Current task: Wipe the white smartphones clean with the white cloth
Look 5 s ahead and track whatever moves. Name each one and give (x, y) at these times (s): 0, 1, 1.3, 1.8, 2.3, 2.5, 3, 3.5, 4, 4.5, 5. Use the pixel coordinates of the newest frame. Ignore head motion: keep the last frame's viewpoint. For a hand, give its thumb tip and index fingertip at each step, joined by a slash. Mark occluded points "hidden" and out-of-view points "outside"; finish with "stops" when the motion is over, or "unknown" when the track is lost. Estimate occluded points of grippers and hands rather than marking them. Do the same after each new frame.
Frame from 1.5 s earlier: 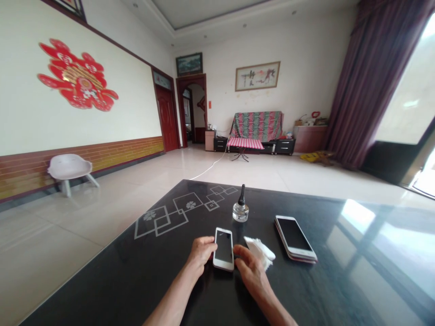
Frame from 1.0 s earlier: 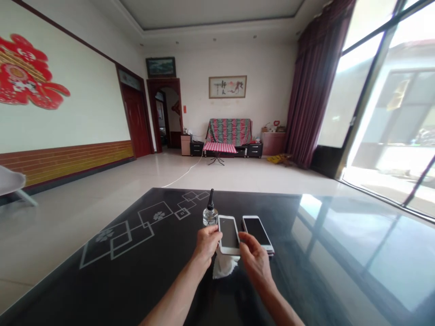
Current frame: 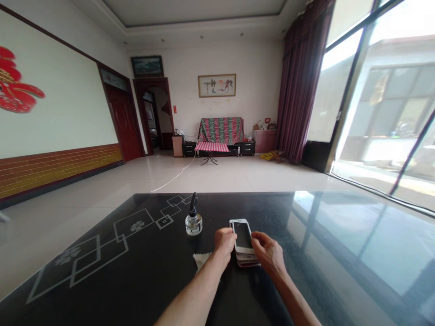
small white smartphone: (243, 236) (243, 237) (243, 236) (239, 237) (239, 237) (240, 239) (246, 246) (143, 285) outside outside (34, 293)
stack of white smartphones: (245, 249) (245, 249) (245, 249) (243, 247) (242, 247) (244, 249) (249, 259) (132, 315) outside outside (11, 312)
left hand: (238, 237)/(240, 237) (238, 225)/(234, 226) (236, 224)/(233, 224) (237, 228)/(233, 229) (237, 229)/(238, 238) (238, 233)/(239, 239) (243, 235)/(241, 243) (139, 270)/(142, 281) outside outside (37, 280)/(39, 286)
right hand: (255, 239)/(251, 237) (249, 233)/(249, 245) (249, 233)/(248, 245) (250, 235)/(245, 242) (249, 239)/(244, 237) (249, 241)/(245, 238) (255, 250)/(249, 246) (154, 292)/(152, 280) outside outside (15, 313)/(30, 297)

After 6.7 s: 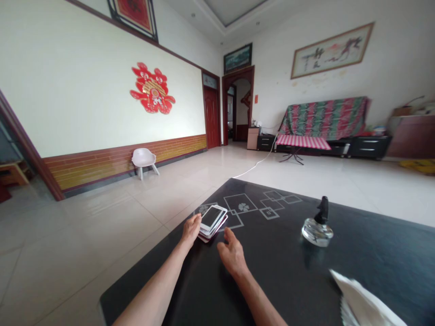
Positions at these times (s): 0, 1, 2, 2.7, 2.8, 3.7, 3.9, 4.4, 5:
small white smartphone: (211, 217) (212, 220) (307, 276) (309, 268) stops
white cloth: (364, 303) (355, 302) (364, 294) (381, 301) (383, 305) (292, 210) (289, 211) (295, 216) (291, 215)
clear spray bottle with black trigger: (318, 225) (318, 225) (318, 225) (318, 225) (318, 225) (318, 225) (320, 227) (322, 229) (324, 237)
left hand: (201, 216)/(202, 215) (213, 224)/(206, 211) (297, 289)/(293, 259) unknown
right hand: (221, 244)/(222, 229) (357, 305)/(356, 283) (393, 307)/(380, 291) (412, 309)/(400, 300) (418, 312)/(399, 299) (335, 237)/(341, 225) (321, 227)/(330, 215) (324, 219)/(323, 220) (317, 224)/(313, 212)

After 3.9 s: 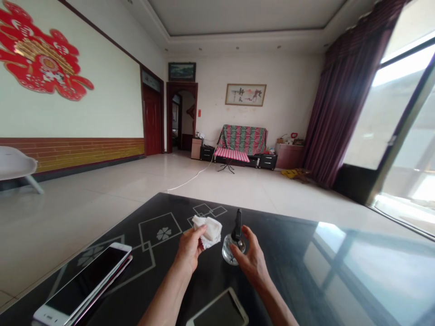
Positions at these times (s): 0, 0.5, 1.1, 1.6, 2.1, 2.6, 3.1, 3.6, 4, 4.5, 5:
white cloth: (208, 230) (213, 236) (210, 235) (213, 216) (217, 221) (218, 219) (215, 218) stops
clear spray bottle with black trigger: (235, 243) (236, 245) (236, 256) stops
left hand: (208, 226)/(207, 228) (213, 231)/(212, 232) (210, 229)/(208, 231) (213, 212)/(212, 213) (218, 217)/(216, 217) (220, 215)/(218, 215) (217, 213)/(214, 214) (216, 211)/(213, 212) (216, 212)/(215, 213) stops
right hand: (235, 243)/(242, 227) (237, 235)/(237, 234) (230, 243)/(229, 227) (230, 246)/(227, 229) (230, 247)/(227, 231) (230, 246)/(226, 233) stops

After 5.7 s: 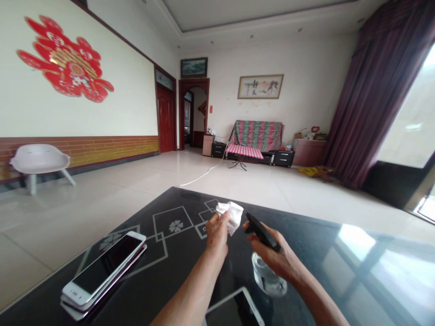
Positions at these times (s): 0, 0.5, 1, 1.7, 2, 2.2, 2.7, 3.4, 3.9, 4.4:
small white smartphone: (233, 312) (233, 312) (233, 312) (233, 312) (233, 312) (233, 312) (233, 312) (233, 312) (235, 320) outside
white cloth: (231, 216) (237, 224) (240, 224) (238, 225) (239, 229) (242, 236) outside (273, 314) (281, 311) (241, 297)
clear spray bottle with black trigger: (267, 262) (272, 271) (288, 268) (303, 272) (307, 274) stops
left hand: (232, 212)/(230, 212) (239, 218)/(239, 219) (241, 219)/(239, 220) (239, 220)/(237, 220) (241, 223)/(238, 222) (243, 231)/(241, 230) (266, 319)/(261, 313) (233, 302)/(232, 293) outside/(221, 294) outside
right hand: (255, 245)/(246, 232) (259, 251)/(251, 243) (278, 248)/(272, 231) (295, 258)/(296, 243) (301, 264)/(301, 259) (311, 285)/(307, 260) outside/(267, 320) (287, 319)/(273, 312) outside/(289, 317) (253, 317)/(246, 303)

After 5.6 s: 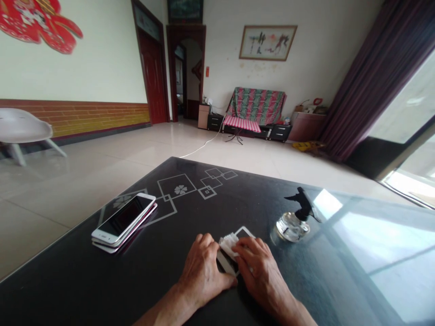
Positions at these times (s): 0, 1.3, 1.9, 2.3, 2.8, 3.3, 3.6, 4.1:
small white smartphone: (235, 251) (234, 250) (238, 241) stops
white cloth: (230, 244) (239, 234) (251, 229) (237, 236) (236, 238) (244, 233) (227, 243) (250, 227)
left hand: (233, 280)/(223, 258) (232, 276)/(223, 249) (228, 263)/(221, 243) (226, 261)/(220, 247) (226, 263)/(222, 241) (228, 265)/(222, 242) (229, 261)/(222, 242) (227, 265)/(222, 240)
right hand: (240, 256)/(231, 252) (245, 245)/(239, 242) (256, 237)/(252, 233) (243, 248)/(237, 243) (243, 248)/(236, 245) (249, 244)/(243, 240) (235, 257)/(228, 253) (257, 236)/(250, 228)

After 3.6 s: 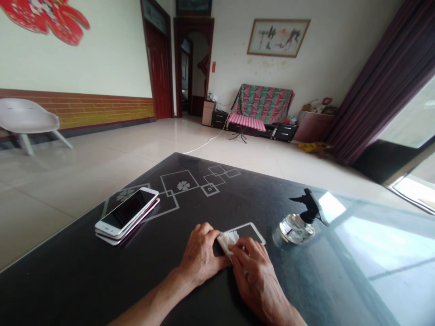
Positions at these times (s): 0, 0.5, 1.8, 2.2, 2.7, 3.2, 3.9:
white cloth: (229, 242) (253, 226) (252, 224) (236, 236) (253, 229) (252, 231) (258, 227)
left hand: (230, 260)/(224, 240) (228, 263)/(224, 239) (226, 259)/(223, 237) (225, 258)/(223, 238) (226, 259)/(223, 237) (224, 253)/(223, 231) (227, 246)/(233, 225)
right hand: (237, 256)/(229, 252) (260, 237)/(253, 228) (260, 236)/(252, 226) (245, 254)/(235, 244) (260, 240)/(252, 230) (259, 240)/(253, 236) (265, 235)/(258, 227)

